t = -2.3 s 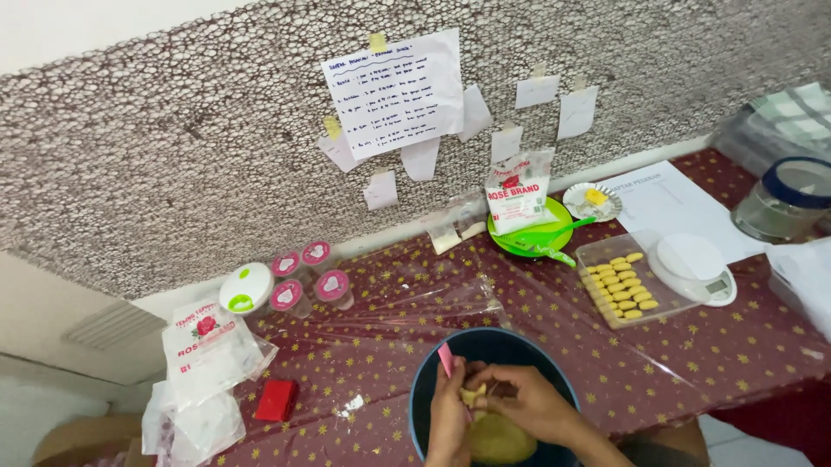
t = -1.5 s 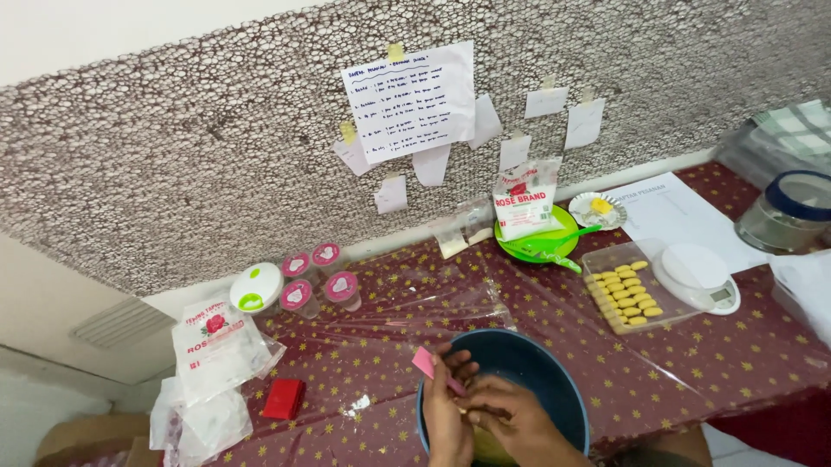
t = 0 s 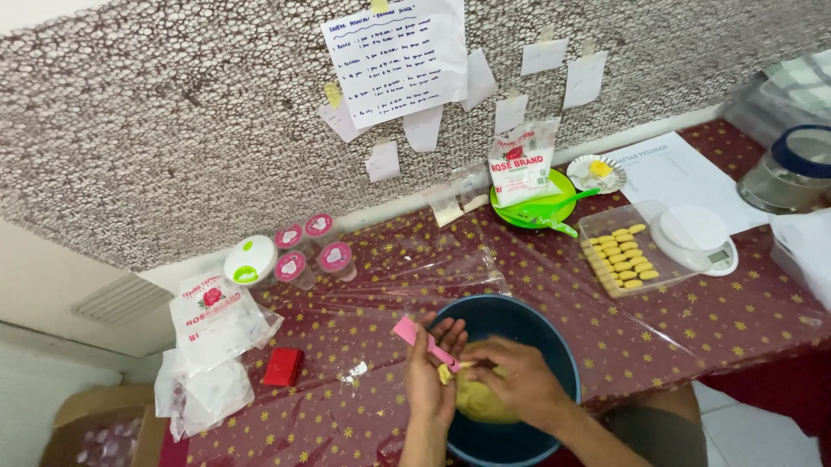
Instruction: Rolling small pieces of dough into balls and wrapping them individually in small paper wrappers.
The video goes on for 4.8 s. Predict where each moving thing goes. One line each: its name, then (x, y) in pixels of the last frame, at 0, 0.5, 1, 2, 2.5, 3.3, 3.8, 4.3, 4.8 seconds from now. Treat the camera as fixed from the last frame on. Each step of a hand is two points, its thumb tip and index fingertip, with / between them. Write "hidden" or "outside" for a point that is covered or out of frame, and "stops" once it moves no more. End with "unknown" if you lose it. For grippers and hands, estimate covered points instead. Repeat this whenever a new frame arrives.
pink plastic spatula: (418, 339) (435, 339) (484, 353) (487, 354) (518, 368) (492, 360) (477, 353) (462, 346) (502, 364)
left hand: (418, 327)/(435, 315) (442, 328)/(460, 320) (434, 423)/(393, 354) (476, 384)/(456, 322) (455, 375)/(431, 321) (460, 369)/(450, 317) (438, 381)/(433, 321) (483, 376)/(455, 329) (471, 353)/(484, 325)
right hand: (466, 369)/(460, 363) (465, 381)/(462, 374) (449, 437)/(397, 376) unknown

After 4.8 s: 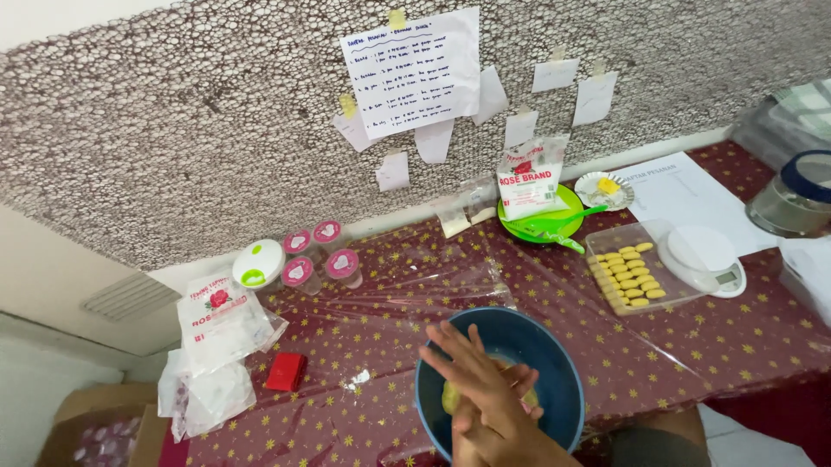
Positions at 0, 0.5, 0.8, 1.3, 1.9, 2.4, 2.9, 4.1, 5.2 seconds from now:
pink plastic spatula: (509, 377) (453, 345) (441, 339) (469, 350) (488, 338) (488, 342) (482, 348) (473, 341) (484, 339)
small piece of yellow dough: hidden (473, 390) (479, 374) (487, 342) (483, 355) (484, 356) (481, 359) (469, 349) (479, 347)
left hand: (478, 365)/(492, 338) (452, 336)/(475, 330) (443, 329)/(462, 319) (466, 351)/(468, 358) (471, 342)/(489, 335) (478, 351)/(488, 342) (481, 354)/(486, 344) (470, 347)/(469, 341) (477, 351)/(475, 333)
right hand: (482, 380)/(432, 347) (502, 364)/(484, 351) (480, 378)/(473, 364) (487, 349)/(481, 335) (487, 355)/(472, 340) (489, 356)/(481, 353) (492, 355)/(478, 346) (506, 349)/(502, 343) (485, 353)/(483, 313)

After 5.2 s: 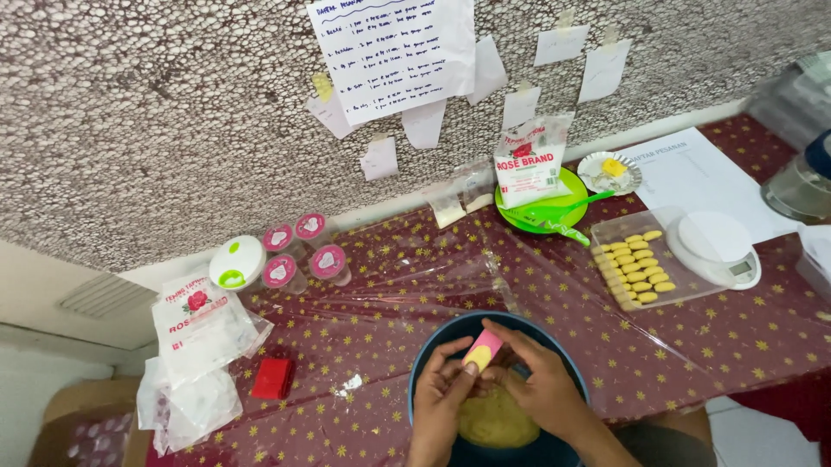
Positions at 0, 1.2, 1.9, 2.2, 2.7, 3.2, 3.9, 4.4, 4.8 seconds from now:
pink plastic spatula: (483, 349) (489, 357) (496, 357) (502, 365) (494, 357) (493, 354) (491, 356) stops
small piece of yellow dough: (478, 358) (483, 364) (487, 369) (490, 379) (487, 363) stops
left hand: (476, 364)/(473, 341) (486, 369)/(487, 348) (483, 371)/(486, 346) (490, 378)/(491, 363) (474, 371)/(478, 356) (472, 367)/(477, 361) (475, 371)/(473, 365) (478, 371)/(473, 367) (479, 370)/(479, 371)
right hand: (484, 366)/(481, 320) (487, 368)/(484, 332) (492, 359)/(490, 337) (491, 362)/(497, 350) (486, 376)/(486, 331) (484, 379)/(481, 331) (491, 375)/(483, 336) (490, 370)/(483, 342) (492, 368)/(484, 343)

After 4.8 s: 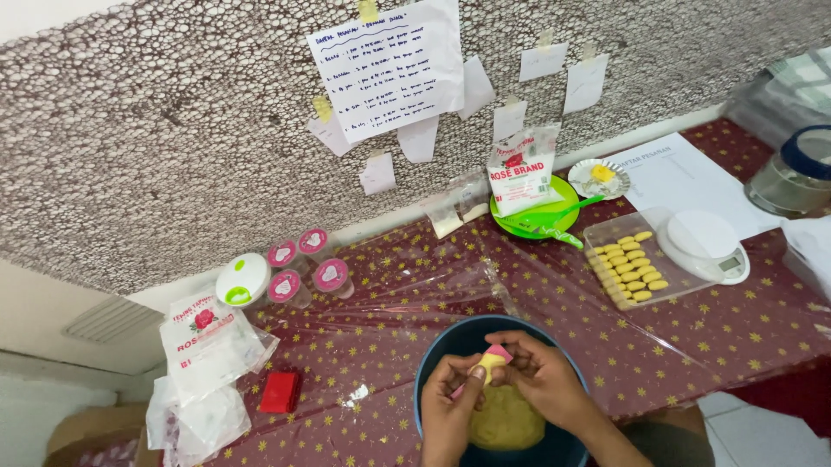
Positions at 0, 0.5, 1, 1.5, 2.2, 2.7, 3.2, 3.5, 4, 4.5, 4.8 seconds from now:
pink plastic spatula: (491, 359) (498, 362) (496, 370) (474, 389) (488, 373) (486, 381) (486, 371) (483, 375) stops
left hand: (481, 369)/(481, 370) (486, 372)/(489, 357) (485, 373)/(492, 362) (498, 379)/(493, 376) (483, 369)/(486, 373) (490, 374)/(489, 378) (479, 370)/(486, 349) (485, 371)/(487, 347) (487, 373)/(488, 367) stops
right hand: (492, 366)/(485, 343) (495, 358)/(490, 348) (496, 356)/(499, 357) (495, 357)/(493, 354) (493, 371)/(487, 354) (496, 360)/(487, 362) (495, 364)/(483, 341) (496, 359)/(484, 345) (494, 358)/(489, 357) stops

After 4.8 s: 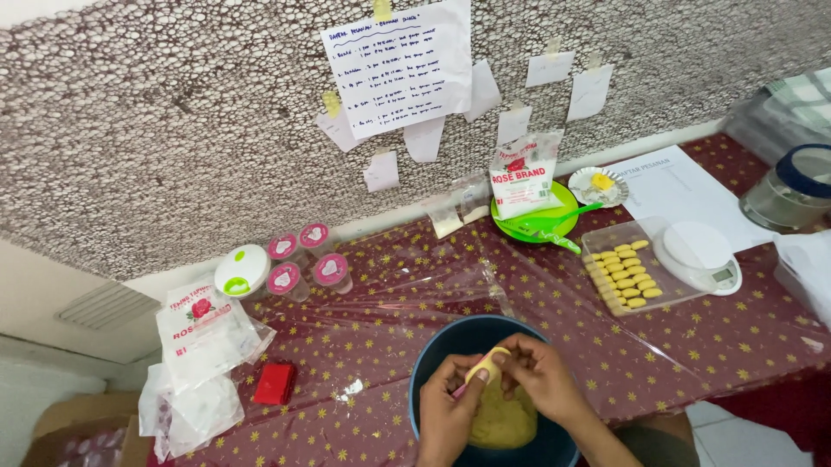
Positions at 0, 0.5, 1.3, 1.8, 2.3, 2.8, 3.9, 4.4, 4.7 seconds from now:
small piece of yellow dough: (487, 366) (489, 365) (475, 353) (482, 362) (484, 361) (488, 357) (484, 371) (490, 366) (492, 373)
left hand: (483, 369)/(485, 364) (483, 370)/(486, 363) (467, 361)/(466, 336) (476, 365)/(474, 343) (481, 370)/(482, 344) (476, 367)/(482, 345) (475, 363)/(482, 371) (478, 365)/(492, 355) (490, 376)/(499, 355)
right hand: (493, 355)/(489, 360) (497, 347)/(495, 358) (490, 382)/(487, 384) (492, 360)/(477, 334) (498, 354)/(481, 337) (486, 371)/(479, 333) (486, 376)/(473, 345) (492, 361)/(483, 348) (493, 355)/(491, 356)

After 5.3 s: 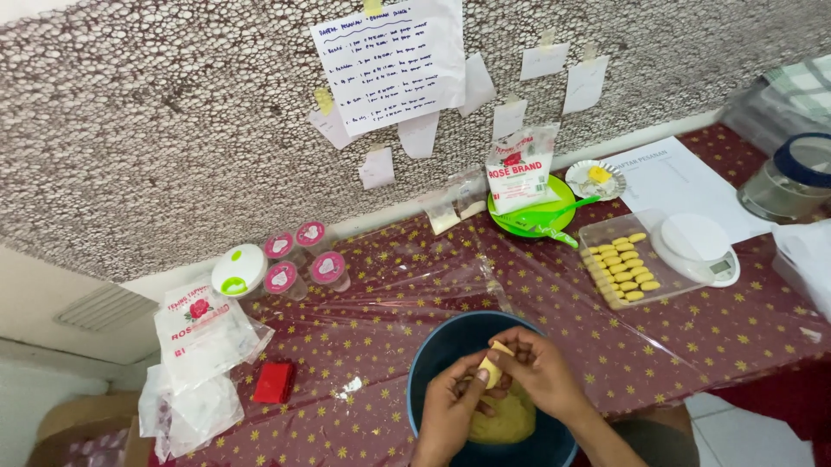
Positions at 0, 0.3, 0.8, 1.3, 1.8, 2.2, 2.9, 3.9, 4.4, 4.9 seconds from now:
pink plastic spatula: (488, 372) (487, 373) (478, 365) (479, 370) (481, 357) (477, 366) (478, 359) (486, 362) (487, 364) (492, 364)
small piece of yellow dough: (493, 363) (491, 367) (482, 354) (483, 361) (489, 336) (483, 344) (486, 339) (493, 343) (496, 342) (501, 344)
left hand: (487, 370)/(495, 353) (486, 370)/(494, 352) (471, 360)/(482, 346) (469, 358)/(479, 369) (477, 362)/(483, 342) (470, 357)/(487, 360) (476, 364)/(482, 343) (478, 376)/(488, 349) (482, 375)/(491, 351) (489, 374)/(497, 352)
right hand: (488, 352)/(486, 347) (492, 346)/(489, 353) (501, 338)/(486, 326) (481, 367)/(478, 341) (482, 360)/(490, 312) (483, 367)/(484, 317) (488, 357)/(490, 314) (479, 367)/(489, 315) (484, 362)/(493, 317) (486, 360)/(496, 322)

